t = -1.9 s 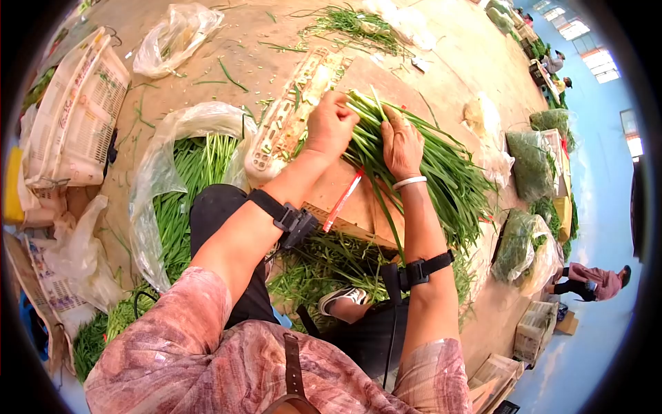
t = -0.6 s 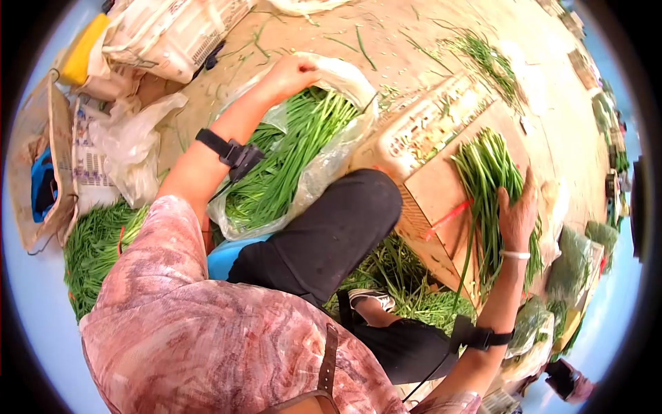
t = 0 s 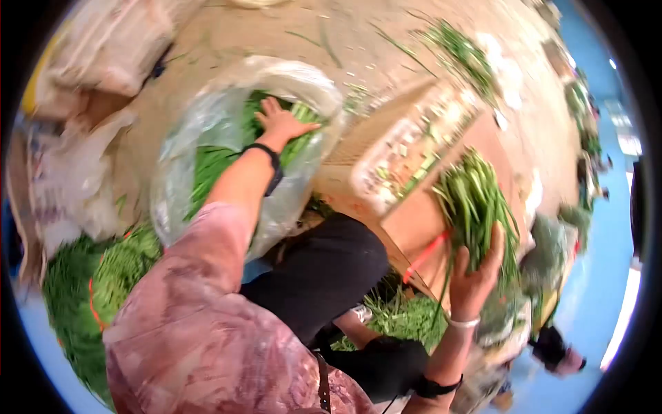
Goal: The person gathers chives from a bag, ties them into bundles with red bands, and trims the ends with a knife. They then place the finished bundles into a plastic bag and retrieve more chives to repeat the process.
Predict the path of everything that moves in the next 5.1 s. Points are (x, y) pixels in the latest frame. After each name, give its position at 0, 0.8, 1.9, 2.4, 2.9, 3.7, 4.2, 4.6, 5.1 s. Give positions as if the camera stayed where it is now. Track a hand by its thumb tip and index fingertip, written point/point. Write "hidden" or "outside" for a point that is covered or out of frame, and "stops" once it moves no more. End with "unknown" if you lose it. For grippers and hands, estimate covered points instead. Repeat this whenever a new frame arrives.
bunch of green chives: (290, 140) (276, 160) (273, 184) (247, 209) (304, 327) (372, 369) (384, 351) (371, 349) (374, 350)
left hand: (314, 124)/(281, 107) (301, 134)/(297, 117) (297, 209)/(294, 165) (279, 172)/(290, 160) (271, 194)/(273, 172) (339, 406)/(342, 385) (325, 379)/(334, 366) (317, 384)/(325, 367) (330, 381)/(335, 362)
right hand: (467, 245)/(498, 222) (464, 244)/(490, 223) (295, 149)/(299, 136) (231, 193)/(237, 175) (408, 316)/(409, 288) (462, 345)/(464, 332) (440, 357)/(443, 346) (421, 369)/(421, 350) (419, 348)/(423, 346)

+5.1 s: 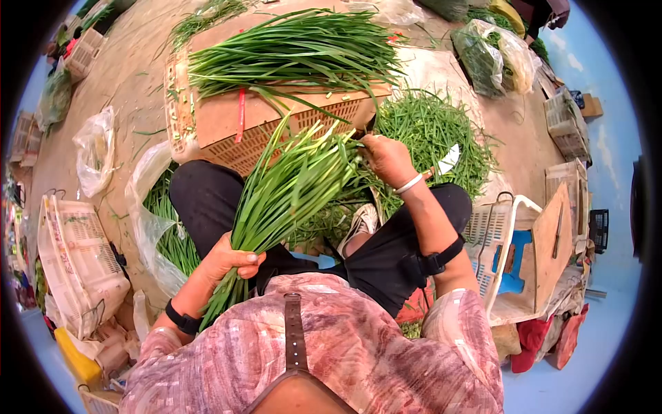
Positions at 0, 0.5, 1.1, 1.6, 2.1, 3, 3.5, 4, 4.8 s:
bunch of green chives: (284, 197) (290, 205) (287, 201) (290, 202) (298, 208) (300, 211) (300, 217) (298, 215) (256, 181)
left hand: (256, 255)/(264, 240) (254, 267)/(266, 248) (257, 268)/(260, 249) (263, 266)/(259, 253) (266, 273)/(270, 250) (262, 271)/(267, 242) (262, 273)/(271, 247) (260, 267)/(264, 246) (199, 227)/(203, 204)
right hand: (364, 147)/(365, 142) (425, 118)/(418, 121) (365, 166)/(364, 162) (354, 158)/(359, 151) (363, 141)/(377, 120) (375, 135)/(367, 109) (361, 151)/(352, 131) (381, 148)/(384, 127) (325, 149)/(329, 130)

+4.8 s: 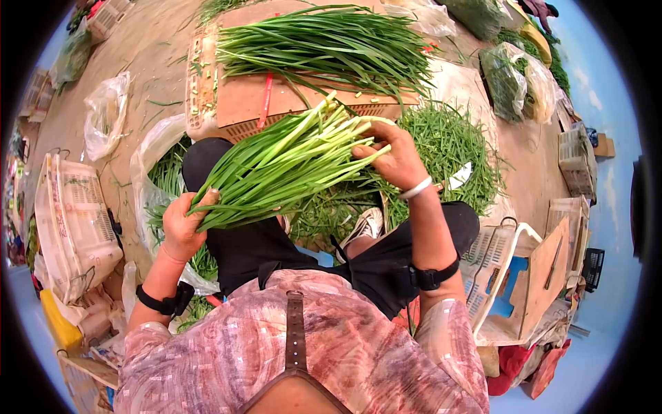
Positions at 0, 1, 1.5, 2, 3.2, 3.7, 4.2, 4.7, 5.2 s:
bunch of green chives: (275, 171) (260, 162) (258, 162) (252, 161) (251, 156) (252, 162) (254, 159) (244, 165) (249, 166)
left hand: (209, 209)/(217, 186) (199, 195)/(206, 172) (198, 195)/(207, 173) (199, 194)/(204, 171) (199, 196)/(197, 169) (198, 197)/(199, 169) (199, 196)/(200, 170) (197, 200)/(199, 175) (200, 199)/(206, 178)
right hand: (353, 150)/(358, 131) (360, 138)/(356, 137) (324, 165)/(319, 166) (372, 159)/(373, 155) (328, 151)/(329, 145) (341, 173)/(344, 170) (330, 137)/(327, 137) (455, 145)/(462, 138) (297, 115)/(307, 111)

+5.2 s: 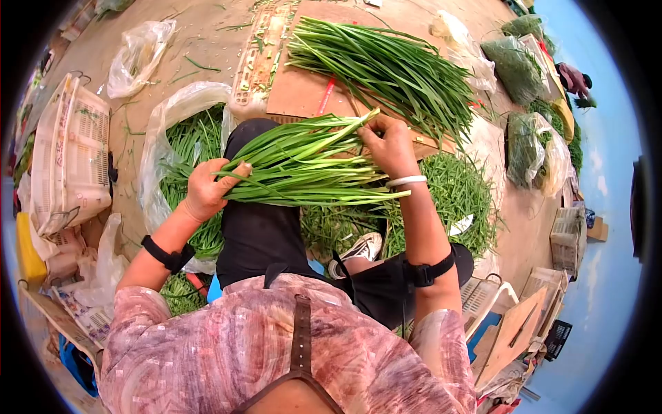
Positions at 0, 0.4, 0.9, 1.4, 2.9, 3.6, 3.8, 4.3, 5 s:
bunch of green chives: (295, 164) (295, 170) (302, 176) (290, 174) (276, 139) (278, 141) (275, 146) (268, 139) (228, 211)
left hand: (231, 179)/(249, 162) (233, 179)/(254, 162) (239, 178)/(259, 164) (228, 179)/(248, 160) (228, 181)/(229, 151) (230, 179)/(228, 151) (230, 179)/(230, 151) (220, 177)/(218, 149) (214, 243)/(228, 239)
right hand: (357, 132)/(366, 130) (409, 141)/(419, 134) (385, 138)/(384, 130) (430, 191)/(436, 180) (252, 205)/(258, 199) (367, 125)/(373, 102) (367, 103)/(363, 94) (460, 180)/(471, 172) (229, 206)/(204, 179)

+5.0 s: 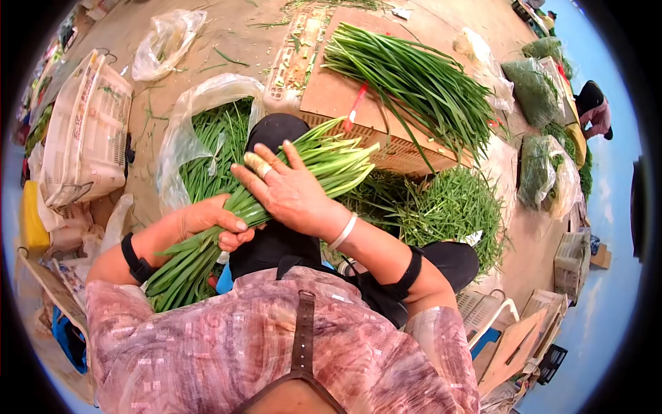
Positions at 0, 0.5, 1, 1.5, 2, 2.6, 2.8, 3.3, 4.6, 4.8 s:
bunch of green chives: (261, 197) (320, 73) (392, 124) (377, 107) (377, 99) (377, 99) (381, 107) stops
left hand: (244, 226)/(257, 224) (165, 71)/(237, 85) (326, 145)/(385, 169) (351, 121)/(391, 137) (380, 154)/(393, 150) (357, 129)/(386, 140) (377, 150)/(389, 156) (358, 142)/(386, 151) (364, 165)/(373, 158) (375, 170)/(373, 161)
right hand: (260, 192)/(240, 163) (330, 118)/(331, 100) (403, 99)/(385, 79) (408, 87)/(396, 103) (376, 92)/(394, 80) (373, 103)/(365, 98) (258, 192)/(257, 192) (498, 197)/(510, 190) (393, 135)/(378, 140) (376, 137)/(378, 132)

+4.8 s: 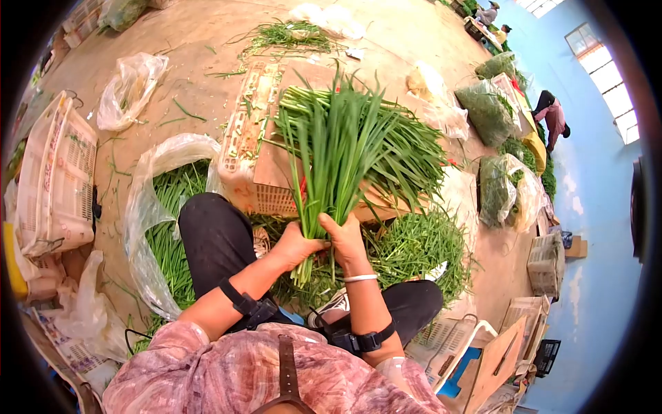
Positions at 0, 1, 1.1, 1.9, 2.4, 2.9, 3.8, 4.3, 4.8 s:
bunch of green chives: (331, 171) (321, 187) (322, 180) (327, 187) (322, 180) (321, 175) (331, 181) (331, 183) (326, 179)
left hand: (329, 239)/(326, 228) (306, 229)/(331, 234) (315, 236)/(326, 235) (325, 249)/(326, 238) stops
right hand: (326, 209)/(329, 199) (337, 197)/(326, 196) (332, 196)/(320, 199) (363, 189)/(372, 168) (336, 119)/(329, 116) (334, 131)/(335, 125) (522, 105)/(521, 106) (458, 181)/(457, 178) (359, 135)/(356, 132)

